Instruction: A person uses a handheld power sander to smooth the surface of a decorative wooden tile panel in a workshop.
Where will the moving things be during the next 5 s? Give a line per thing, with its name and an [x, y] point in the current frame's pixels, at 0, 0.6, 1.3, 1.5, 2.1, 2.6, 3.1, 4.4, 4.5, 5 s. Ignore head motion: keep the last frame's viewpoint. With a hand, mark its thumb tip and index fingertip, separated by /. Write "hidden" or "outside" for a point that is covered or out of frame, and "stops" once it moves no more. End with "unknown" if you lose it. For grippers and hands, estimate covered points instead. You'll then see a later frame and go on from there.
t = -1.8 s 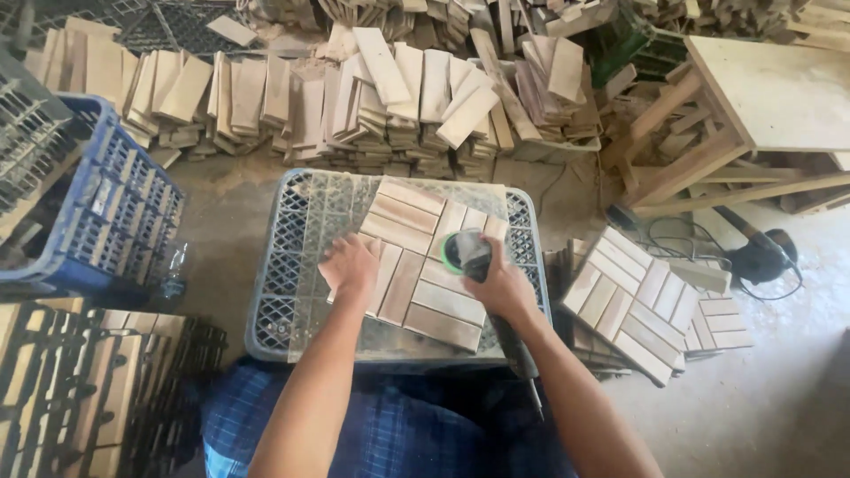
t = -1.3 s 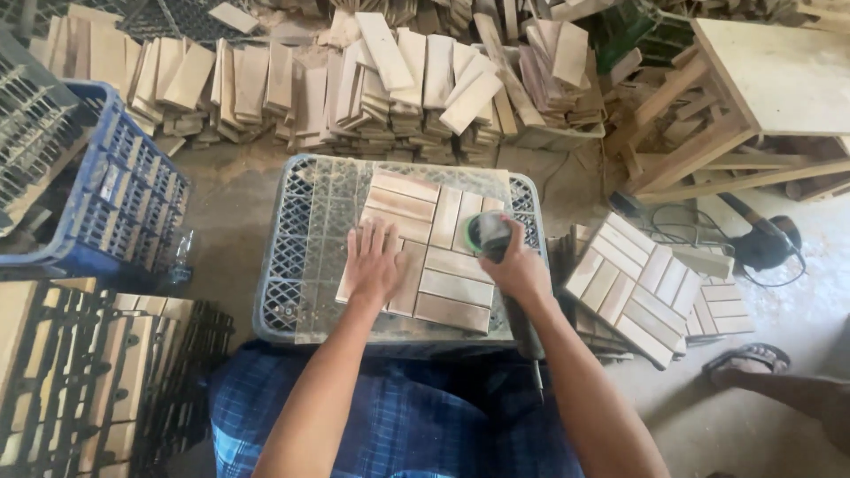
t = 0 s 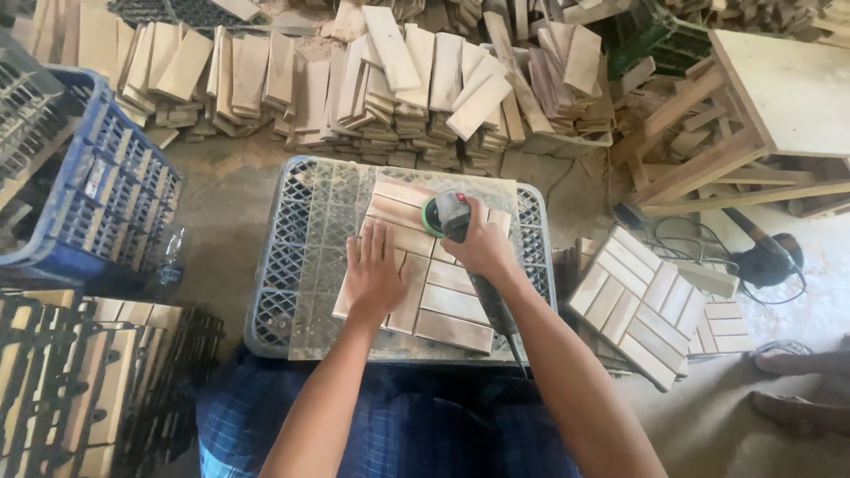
power sander with green disc: [475, 260] [541, 283] [519, 333] [538, 310] [534, 319] [526, 311] [527, 315] [525, 306] [519, 305] [502, 291]
left hand: [415, 264]/[390, 229] [411, 262]/[389, 229] [407, 261]/[393, 230] [407, 261]/[394, 230] [405, 261]/[393, 230] [407, 260]/[395, 230] [407, 259]/[395, 229] [413, 200]/[406, 191] [413, 203]/[406, 192] [381, 233]/[361, 231]
right hand: [443, 244]/[466, 203] [512, 255]/[542, 226] [488, 312]/[513, 274] [510, 285]/[540, 252] [504, 303]/[529, 261] [494, 298]/[521, 252] [494, 303]/[522, 257] [492, 286]/[517, 247] [486, 285]/[509, 246] [466, 270]/[495, 234]

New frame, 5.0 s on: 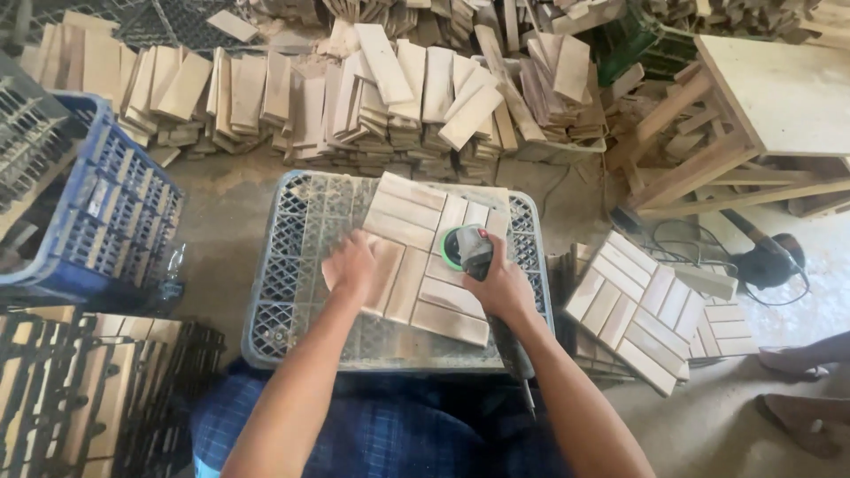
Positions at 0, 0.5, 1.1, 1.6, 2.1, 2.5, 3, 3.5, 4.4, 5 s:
wooden deck tile panel: [428, 256] [434, 280] [432, 283] [433, 282] [433, 284] [432, 282] [432, 277] [432, 277] [412, 272] [375, 228]
power sander with green disc: [495, 297] [502, 330] [506, 285] [465, 258] [511, 279] [497, 316] [481, 337] [515, 316] [532, 309] [493, 265]
left hand: [376, 243]/[357, 241] [403, 269]/[386, 243] [410, 267]/[388, 239] [408, 268]/[390, 238] [407, 269]/[387, 238] [396, 263]/[387, 238] [396, 269]/[375, 246] [400, 267]/[358, 260] [340, 242]/[327, 255] [287, 215]/[286, 225]
right hand: [459, 277]/[487, 240] [468, 300]/[491, 260] [478, 258]/[504, 227] [435, 239]/[462, 203] [488, 251]/[516, 218] [469, 287]/[494, 251] [448, 307]/[471, 262] [527, 258]/[533, 258] [540, 267]/[559, 250] [482, 260]/[509, 235]

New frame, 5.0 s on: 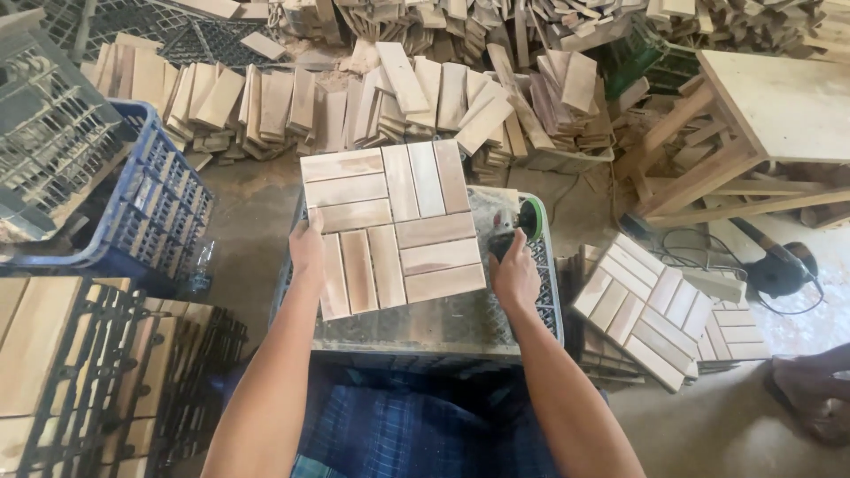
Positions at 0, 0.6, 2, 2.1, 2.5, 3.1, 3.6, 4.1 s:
wooden deck tile panel: [393, 226] [403, 208] [474, 188] [473, 192] [487, 203] [480, 209] [463, 184] [453, 179]
power sander with green disc: [505, 255] [509, 248] [528, 349] stops
left hand: [315, 211]/[311, 221] [325, 191]/[321, 200] [370, 157]/[355, 156] [372, 160]/[357, 158] [386, 172]/[384, 174] [383, 174]/[365, 178] [357, 153]/[354, 156] [351, 149]/[341, 149]
right hand: [494, 256]/[519, 232] [494, 267]/[515, 239] [563, 165]/[592, 118] [599, 144]/[659, 111] [480, 180]/[485, 128] [510, 142]/[523, 93] [412, 250]/[412, 205] [525, 199]/[544, 182]

